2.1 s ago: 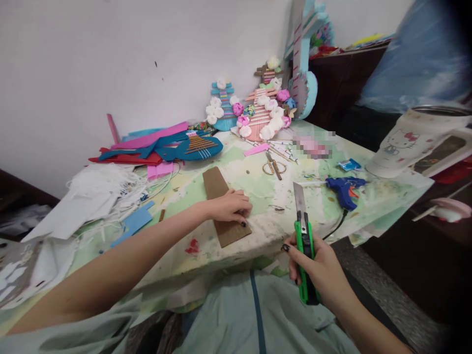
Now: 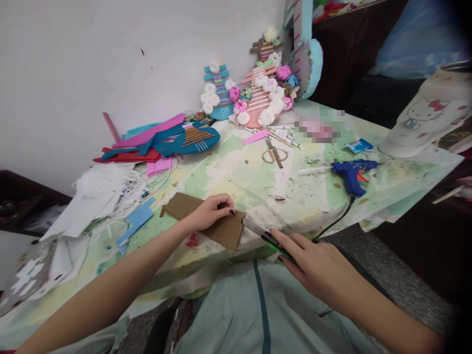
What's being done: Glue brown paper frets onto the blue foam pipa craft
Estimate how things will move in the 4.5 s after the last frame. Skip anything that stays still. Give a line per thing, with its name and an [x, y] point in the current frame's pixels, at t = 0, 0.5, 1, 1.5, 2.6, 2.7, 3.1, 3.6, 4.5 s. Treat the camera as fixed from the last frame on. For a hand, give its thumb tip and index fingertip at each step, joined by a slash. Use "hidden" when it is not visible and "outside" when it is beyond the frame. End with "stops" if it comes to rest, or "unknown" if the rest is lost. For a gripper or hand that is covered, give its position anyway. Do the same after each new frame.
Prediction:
brown cardboard strip: [206, 220] [208, 220] [210, 219] [221, 210] stops
green utility knife: [280, 248] [282, 245] [282, 248] [301, 233] [299, 239] [294, 236] [296, 239] [289, 235] [284, 238]
left hand: [234, 209]/[230, 213] [237, 211]/[232, 214] [241, 208]/[234, 211] [253, 194]/[247, 200] stops
right hand: [285, 257]/[270, 232] [286, 252]/[272, 227] [284, 256]/[277, 241] [313, 239]/[293, 222] [307, 247]/[299, 238] [303, 245]/[297, 237] [305, 249]/[300, 243] [298, 244]/[297, 242] [293, 248]/[294, 246]

